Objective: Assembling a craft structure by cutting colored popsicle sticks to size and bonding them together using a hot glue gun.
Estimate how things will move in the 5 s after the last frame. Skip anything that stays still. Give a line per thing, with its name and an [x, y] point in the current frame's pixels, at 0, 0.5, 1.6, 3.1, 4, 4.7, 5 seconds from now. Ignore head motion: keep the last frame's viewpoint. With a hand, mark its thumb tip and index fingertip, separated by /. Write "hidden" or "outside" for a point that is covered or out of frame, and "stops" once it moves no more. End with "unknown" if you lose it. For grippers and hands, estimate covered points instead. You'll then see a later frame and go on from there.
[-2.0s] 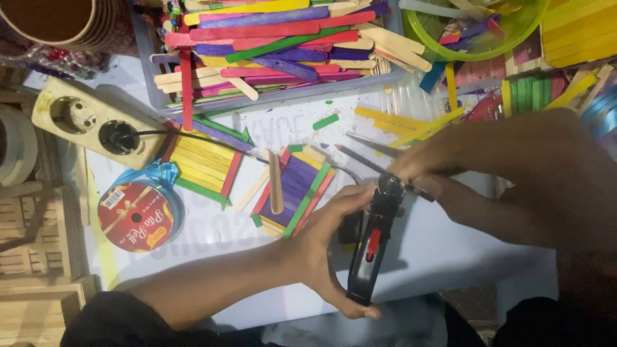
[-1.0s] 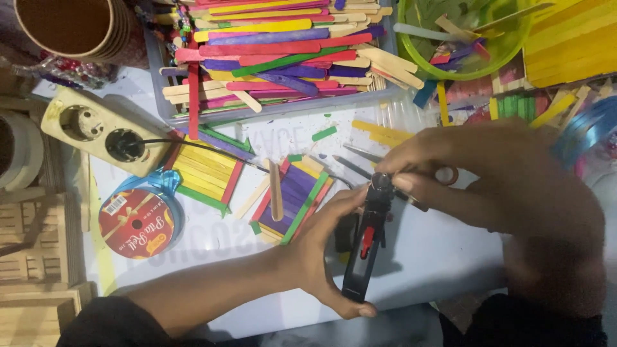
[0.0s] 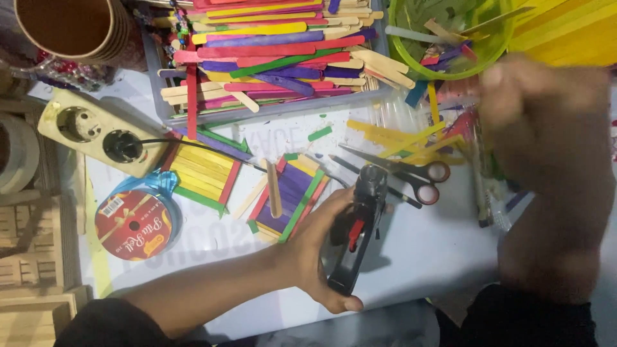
black hot glue gun with red trigger: [360, 227] [356, 225] [370, 236] [386, 193] [362, 211] [356, 208] [356, 205]
left hand: [355, 306]/[356, 190] [352, 311]/[350, 178] [350, 312]/[366, 196] [364, 237]/[366, 203] [363, 247]/[370, 205] [364, 241]/[371, 206] [363, 238]/[369, 206]
right hand: [490, 73]/[506, 118] [497, 29]/[488, 19] [398, 185]/[396, 187] [394, 159]/[390, 134] [371, 191]/[357, 160] [367, 185]/[346, 155] [359, 186]/[343, 154]

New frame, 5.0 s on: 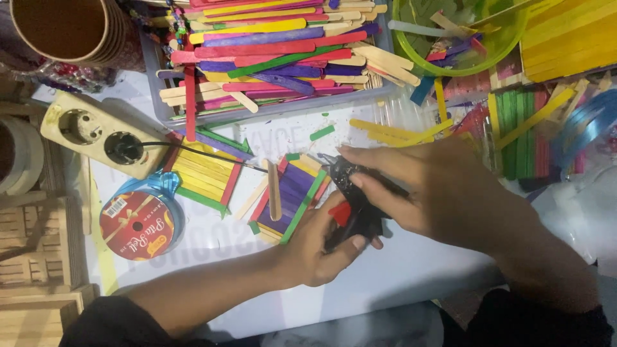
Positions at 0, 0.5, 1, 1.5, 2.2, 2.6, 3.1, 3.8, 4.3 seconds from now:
black hot glue gun with red trigger: [358, 206] [366, 199] [363, 203] [362, 200] [369, 207] stops
left hand: [365, 241]/[372, 208] [360, 239]/[372, 203] [365, 237]/[372, 198] [362, 235]/[369, 193] [361, 244]/[374, 208] [360, 242]/[372, 209] [360, 242]/[373, 225] [358, 239]/[373, 212] [362, 244]/[372, 212]
right hand: [361, 187]/[345, 154] [401, 143]/[388, 145] [363, 181]/[360, 153] [377, 176]/[355, 152] [379, 180]/[353, 164] [379, 172]/[355, 161] [377, 175]/[357, 165] [383, 163]/[365, 151] [378, 165]/[378, 171]

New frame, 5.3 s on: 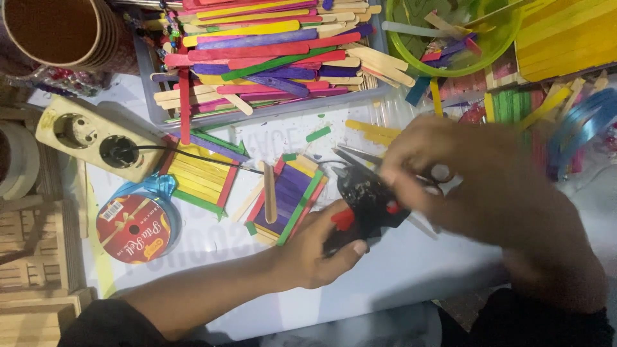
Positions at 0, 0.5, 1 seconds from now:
black hot glue gun with red trigger: [366, 205] [364, 198] [355, 194]
left hand: [362, 244]/[365, 219] [360, 238]/[367, 205] [363, 236]/[367, 199]
right hand: [397, 169]/[396, 174] [497, 36]/[488, 50] [464, 68]/[465, 73]

